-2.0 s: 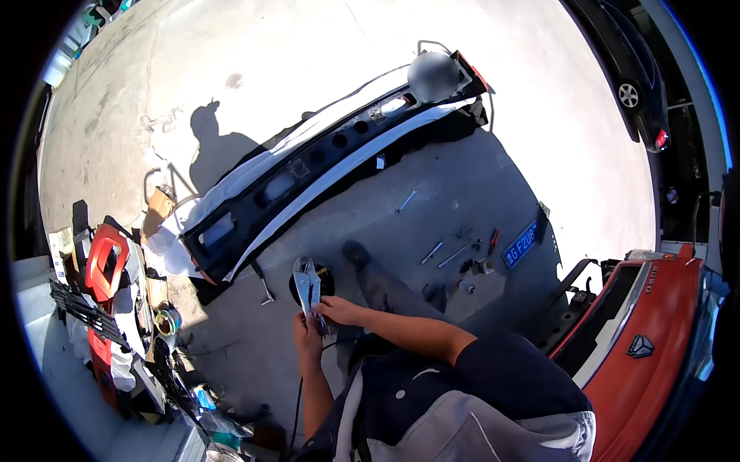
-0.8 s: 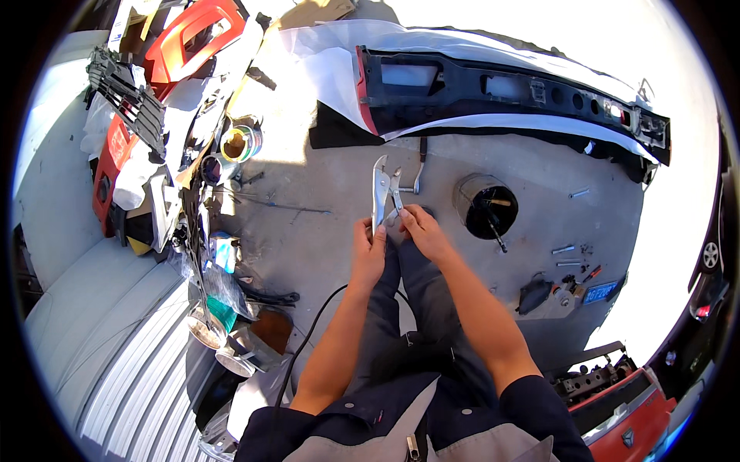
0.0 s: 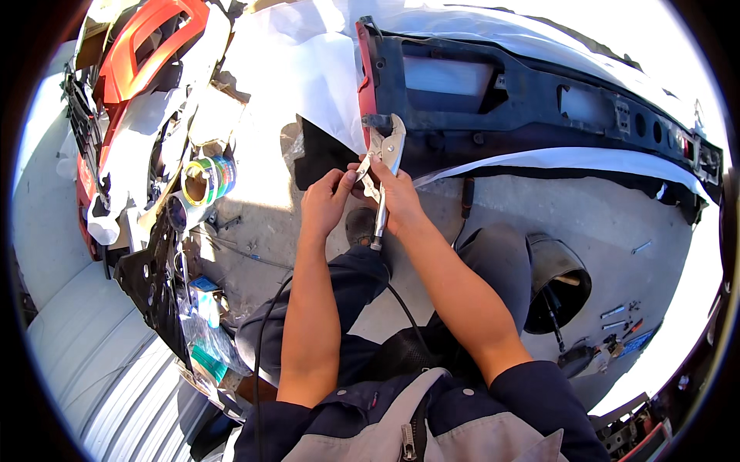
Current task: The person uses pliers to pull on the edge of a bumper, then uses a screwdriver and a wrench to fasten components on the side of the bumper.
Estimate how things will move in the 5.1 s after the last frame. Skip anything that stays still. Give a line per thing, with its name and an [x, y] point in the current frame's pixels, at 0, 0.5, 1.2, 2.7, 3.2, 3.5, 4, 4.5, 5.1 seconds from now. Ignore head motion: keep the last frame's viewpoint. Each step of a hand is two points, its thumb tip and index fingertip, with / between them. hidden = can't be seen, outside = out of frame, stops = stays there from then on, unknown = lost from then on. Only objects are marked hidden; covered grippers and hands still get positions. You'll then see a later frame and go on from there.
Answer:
silver locking pliers: [382, 166] [369, 165] [367, 164] [366, 159] [366, 159] [363, 160] [354, 156] [341, 159] [330, 155]
left hand: [354, 172]/[346, 183] [341, 181]/[328, 179] [342, 199]/[339, 203] [353, 229]/[367, 241] [347, 229]/[357, 239] [333, 228]/[354, 243] [323, 224]/[327, 231] [299, 220]/[310, 232] [294, 207]/[260, 176]
right hand: [376, 155]/[360, 158] [356, 160]/[344, 162] [356, 154]/[349, 163] [356, 169]/[357, 160] [350, 161]/[351, 151] [348, 161]/[350, 151] [340, 151]/[338, 147] [329, 147]/[332, 147] [326, 132]/[322, 145]

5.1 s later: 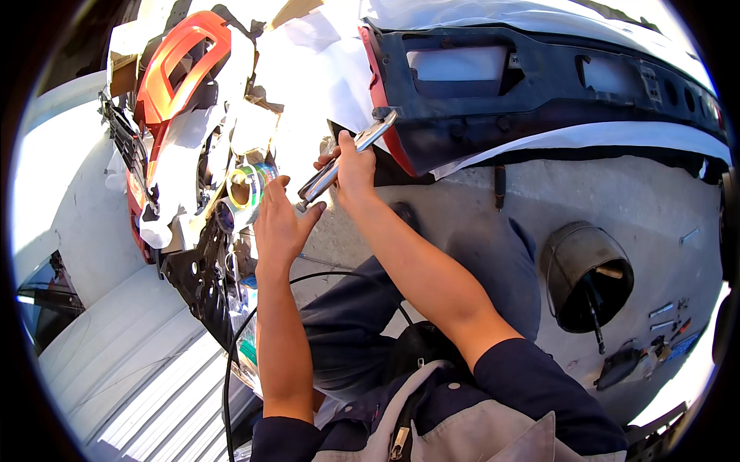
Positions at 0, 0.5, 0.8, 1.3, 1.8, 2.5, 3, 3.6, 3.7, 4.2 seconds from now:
silver locking pliers: [350, 152] [358, 150] [360, 155] [366, 153] [364, 153] [362, 150] [358, 150] [366, 150] [359, 155] [357, 153]
left hand: [318, 202]/[284, 176] [327, 193]/[316, 187] [302, 192]/[323, 207] [326, 207]/[334, 230] [334, 212]/[336, 229] [328, 202]/[315, 202] [320, 203]/[307, 201] [326, 212]/[309, 201] [330, 211]/[305, 177] [304, 191]/[316, 211]
right hand: [344, 132]/[342, 144] [343, 142]/[340, 145] [346, 152]/[345, 148] [351, 152]/[354, 140] [351, 148]/[355, 138] [353, 138]/[352, 135] [346, 139]/[349, 135] stops

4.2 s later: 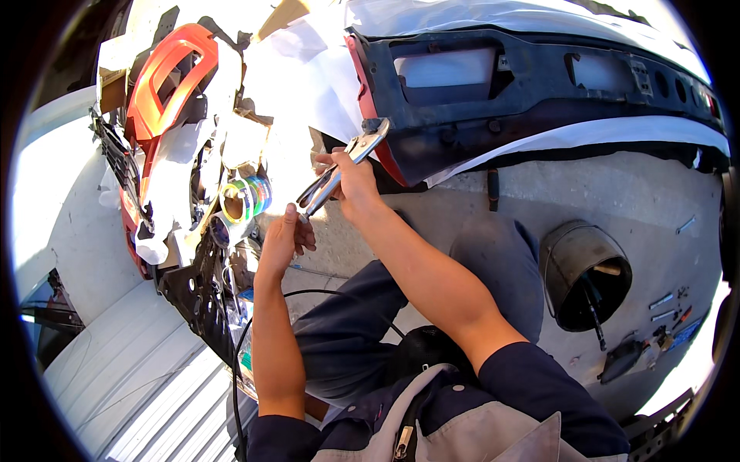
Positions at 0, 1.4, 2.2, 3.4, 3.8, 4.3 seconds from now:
left hand: [295, 205]/[307, 224] [319, 213]/[324, 228] [320, 208]/[311, 203] [321, 208]/[306, 187] [328, 197]/[316, 177] [325, 198]/[311, 183]
right hand: [334, 153]/[333, 152] [342, 156]/[344, 150] [346, 148]/[348, 145] [355, 159]/[370, 162] [370, 145]/[392, 151] [389, 140]/[400, 144]

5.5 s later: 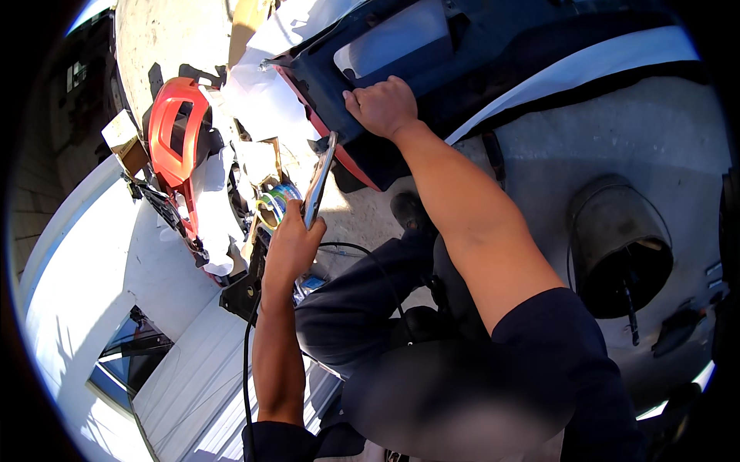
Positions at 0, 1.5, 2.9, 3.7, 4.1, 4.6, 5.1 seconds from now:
silver locking pliers: [318, 181] [326, 182] [349, 190] [352, 143] [361, 138] [396, 95] [307, 114]
left hand: [319, 220]/[301, 211] [330, 217]/[305, 218] [339, 230]/[331, 224] [325, 209]/[321, 190] [330, 222]/[303, 185] [341, 374]/[349, 360] [292, 154]/[287, 142]
right hand: [347, 95]/[365, 107] [349, 92]/[366, 104] [356, 202]/[361, 200] [341, 161]/[339, 149] [344, 158]/[320, 131] [392, 86]/[365, 80] [301, 103]/[289, 114]

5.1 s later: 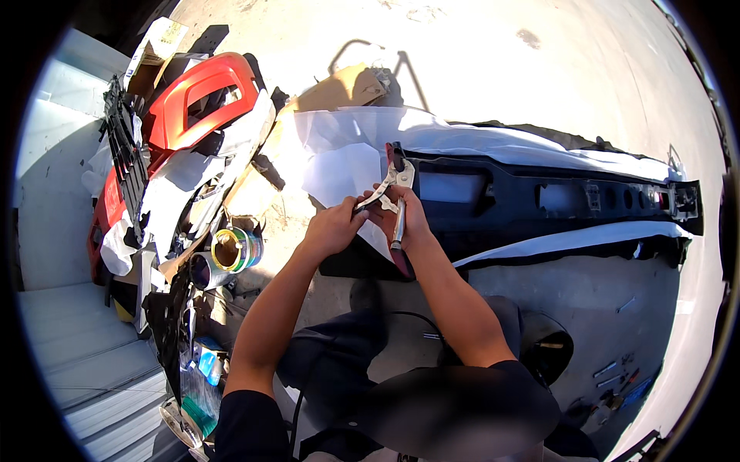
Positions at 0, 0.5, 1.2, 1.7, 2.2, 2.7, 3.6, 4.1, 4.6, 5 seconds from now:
silver locking pliers: [392, 194] [384, 182] [380, 182] [385, 183] [380, 182] [376, 182] [394, 182] [394, 186] [392, 184] [393, 191]
left hand: [360, 212]/[351, 200] [358, 196]/[353, 190] [361, 196]/[357, 189] [375, 187]/[370, 188] [393, 214]/[362, 189] [386, 217]/[350, 181] [374, 201]/[368, 197] [408, 225]/[388, 217] [400, 232]/[379, 221] [403, 229]/[371, 218]
right hand: [395, 185]/[375, 184] [386, 173]/[372, 172] [379, 171]/[371, 173] [381, 170]/[372, 176] [377, 171]/[368, 175] [376, 170]/[364, 172] [394, 175]/[382, 176] stops

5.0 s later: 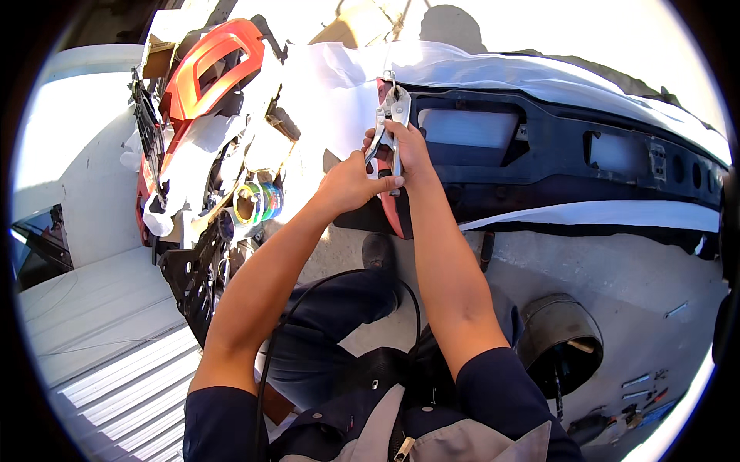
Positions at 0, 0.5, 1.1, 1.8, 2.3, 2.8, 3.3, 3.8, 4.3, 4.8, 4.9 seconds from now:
silver locking pliers: [391, 134] [381, 118] [376, 121] [375, 118] [423, 125] [544, 165] [569, 172] [673, 251] [612, 378] stops
left hand: [399, 179]/[368, 166] [368, 145]/[367, 154] [369, 134]/[371, 158] [377, 134]/[384, 162] [386, 77]/[383, 70] [388, 75]/[386, 74] [380, 72]/[380, 61] [355, 70]/[354, 66] [353, 66]/[353, 62] [346, 62]/[345, 56] [345, 62]/[346, 58]
right hand: [388, 121]/[378, 121] [397, 111]/[382, 108] [387, 109]/[372, 107] [392, 108]/[382, 111] [460, 108]/[434, 110] [554, 148]/[530, 140] [561, 137]/[539, 131] [649, 195]/[637, 189] [612, 367]/[622, 364] [558, 362]/[567, 357] [547, 358]/[557, 353]

